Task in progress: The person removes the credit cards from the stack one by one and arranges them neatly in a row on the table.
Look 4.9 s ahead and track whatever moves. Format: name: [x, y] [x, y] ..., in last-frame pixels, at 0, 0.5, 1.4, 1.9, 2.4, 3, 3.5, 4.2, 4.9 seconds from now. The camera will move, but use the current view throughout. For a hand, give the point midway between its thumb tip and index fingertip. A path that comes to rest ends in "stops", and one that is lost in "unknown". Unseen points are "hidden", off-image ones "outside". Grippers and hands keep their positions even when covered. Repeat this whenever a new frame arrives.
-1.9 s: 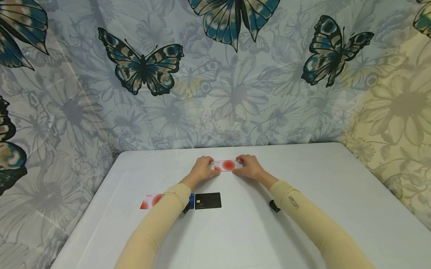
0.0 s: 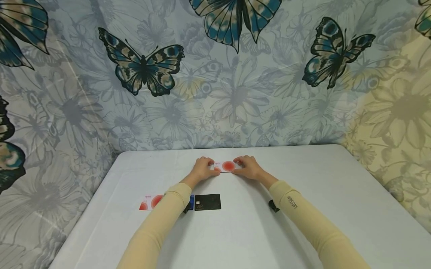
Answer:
white card with red circles: [224, 167] [224, 166] [226, 164] [229, 166] [233, 175] [236, 187] [237, 194] [236, 198] [234, 201]
left hand: [222, 169] [222, 167] [223, 165] [226, 167] [229, 176] [232, 187] [232, 195] [231, 201] [230, 202]
right hand: [239, 167] [239, 166] [241, 163] [245, 167] [250, 176] [254, 187] [253, 194] [252, 199] [251, 202]

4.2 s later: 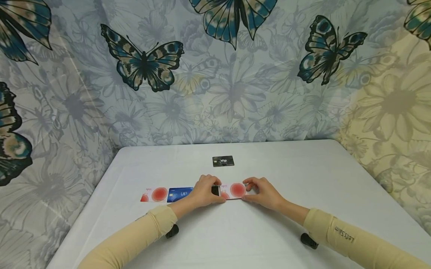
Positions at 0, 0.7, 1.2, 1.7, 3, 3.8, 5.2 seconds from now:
left hand: [229, 193] [228, 195] [228, 194] [228, 194] [228, 188] [225, 172] [221, 162]
right hand: [249, 191] [248, 194] [248, 194] [248, 193] [242, 186] [240, 170] [237, 161]

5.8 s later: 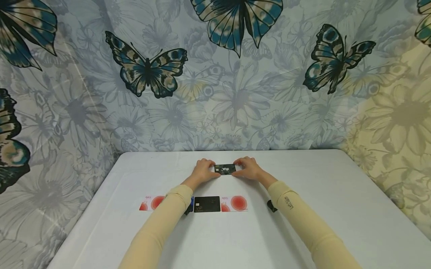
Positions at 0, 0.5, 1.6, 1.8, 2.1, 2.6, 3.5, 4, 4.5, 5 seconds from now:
black card with white Vip lettering: [225, 169] [225, 169] [225, 167] [225, 168] [225, 168] [224, 167] [224, 167] [225, 171] [229, 180] [230, 189]
left hand: [223, 171] [223, 170] [223, 169] [224, 169] [223, 169] [223, 169] [223, 168] [224, 172] [226, 181] [227, 190]
right hand: [240, 169] [240, 169] [239, 168] [239, 167] [239, 167] [238, 167] [239, 167] [241, 172] [245, 181] [247, 190]

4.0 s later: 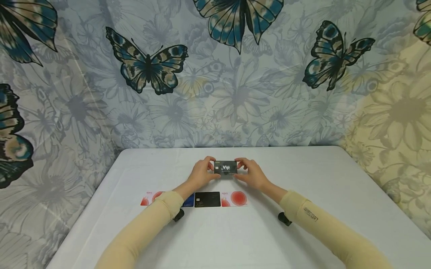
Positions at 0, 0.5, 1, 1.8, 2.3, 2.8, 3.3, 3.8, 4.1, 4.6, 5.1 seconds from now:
black card with white Vip lettering: [226, 167] [229, 176] [230, 184] [231, 193] [234, 198] [241, 200] [252, 196] [259, 196] stops
left hand: [224, 168] [226, 177] [227, 186] [227, 196] [231, 201] [238, 203] [249, 199] [256, 199] stops
right hand: [241, 168] [245, 177] [247, 186] [247, 195] [252, 199] [258, 201] [269, 197] [275, 196] stops

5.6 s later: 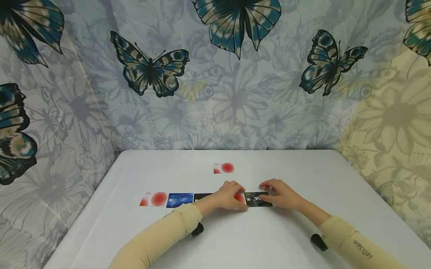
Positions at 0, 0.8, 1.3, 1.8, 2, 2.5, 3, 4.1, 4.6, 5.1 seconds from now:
left hand: [252, 200] [232, 177] [224, 173] [222, 170] [221, 169] [221, 169] [222, 169] [220, 165] [221, 168] [222, 173]
right hand: [266, 192] [244, 172] [242, 169] [240, 167] [240, 167] [238, 168] [238, 168] [236, 164] [237, 167] [239, 173]

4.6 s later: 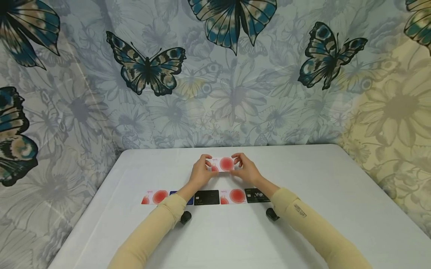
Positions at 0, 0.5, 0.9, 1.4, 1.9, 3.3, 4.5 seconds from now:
white card with red circles: [222, 164] [224, 169] [225, 171] [227, 175] [228, 179] [235, 195] [271, 195]
left hand: [221, 165] [222, 170] [223, 172] [224, 177] [224, 180] [231, 198] [267, 199]
right hand: [237, 164] [238, 169] [240, 171] [242, 176] [243, 179] [251, 196] [287, 197]

